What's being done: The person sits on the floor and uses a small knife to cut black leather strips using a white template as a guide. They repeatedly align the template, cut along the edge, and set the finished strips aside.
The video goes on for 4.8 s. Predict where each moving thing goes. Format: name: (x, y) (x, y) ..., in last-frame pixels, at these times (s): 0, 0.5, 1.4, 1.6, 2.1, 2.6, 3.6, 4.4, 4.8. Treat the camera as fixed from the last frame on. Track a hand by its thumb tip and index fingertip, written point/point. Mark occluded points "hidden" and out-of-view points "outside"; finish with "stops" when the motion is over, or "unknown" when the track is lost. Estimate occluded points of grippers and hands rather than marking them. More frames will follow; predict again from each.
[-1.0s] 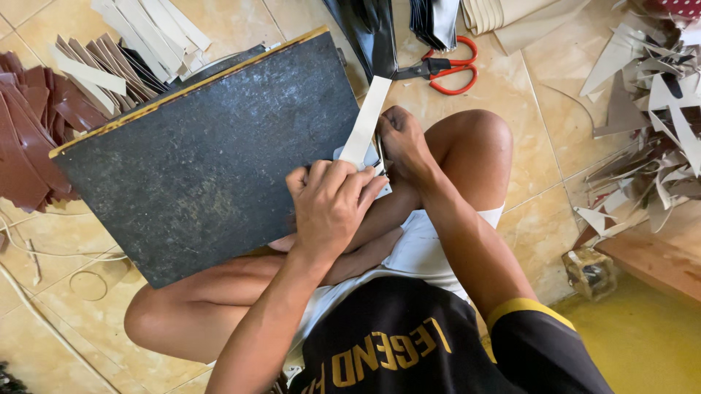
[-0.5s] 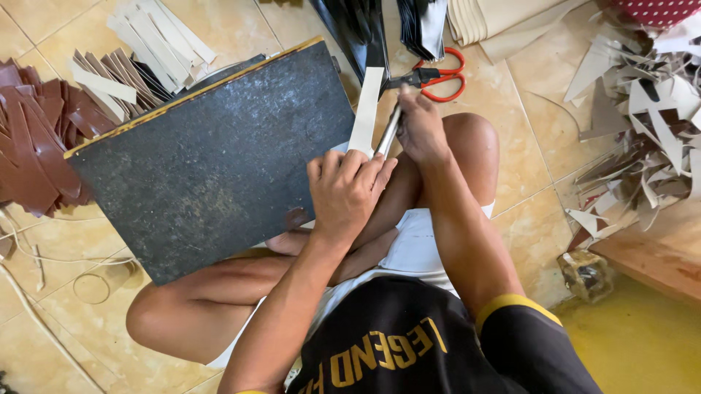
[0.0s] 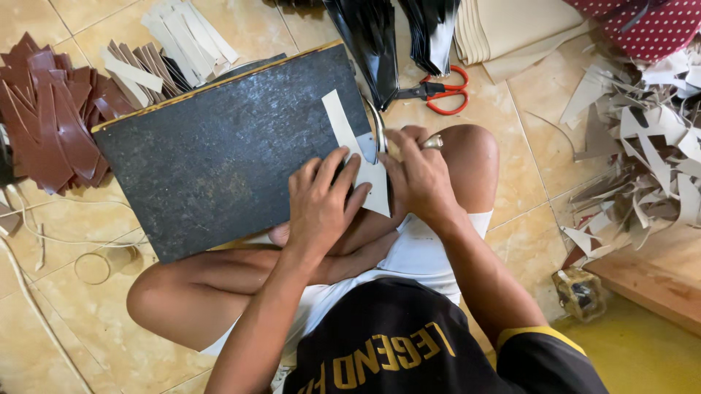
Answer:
V-shaped black leather strap with white backing: (361, 164) (362, 163) (369, 150) (372, 151) (383, 140) (385, 138) (465, 94) (314, 184) (318, 191)
left hand: (365, 188)/(356, 160) (361, 182)/(359, 160) (360, 187)/(360, 177) (355, 187)/(362, 179) (381, 175)/(379, 166) (375, 183)/(377, 173) (373, 185)/(358, 146) (355, 169)/(357, 148) (357, 172)/(359, 164)
right hand: (382, 158)/(388, 131) (389, 187)/(369, 171) (378, 183)/(368, 169) (394, 187)/(372, 172) (389, 152)/(384, 160) (390, 145)/(386, 158) (464, 109)/(458, 91) (372, 164)/(365, 146) (386, 168)/(367, 156)

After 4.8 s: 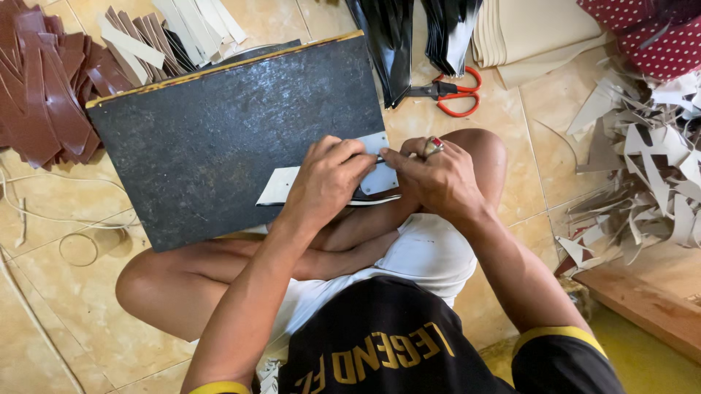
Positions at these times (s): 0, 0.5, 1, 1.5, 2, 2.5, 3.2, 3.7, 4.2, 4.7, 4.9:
V-shaped black leather strap with white backing: (329, 186) (346, 190) (381, 174) (387, 174) (397, 171) (412, 150) (431, 179) (431, 68) hidden hidden hidden
stack of glossy black leather straps: (386, 44) (386, 44) (386, 44) (386, 44) (386, 44) (386, 44) (386, 44) (386, 44) (388, 31) (416, 22) outside
left hand: (370, 169)/(373, 161) (378, 161)/(384, 152) (384, 163)/(383, 154) (387, 165)/(386, 154) (391, 167)/(387, 159) (398, 170)/(403, 152) (435, 195)/(428, 160) (377, 117)/(346, 75) (351, 123)/(348, 107) stops
right hand: (399, 167)/(382, 154) (392, 136)/(396, 143) (396, 124)/(395, 139) (394, 121)/(397, 137) (395, 117)/(403, 132) (432, 82)/(427, 92) (541, 129)/(512, 103) (441, 87)/(446, 70) (379, 66)/(415, 64) (409, 60)/(430, 48) (444, 44)/(446, 23)

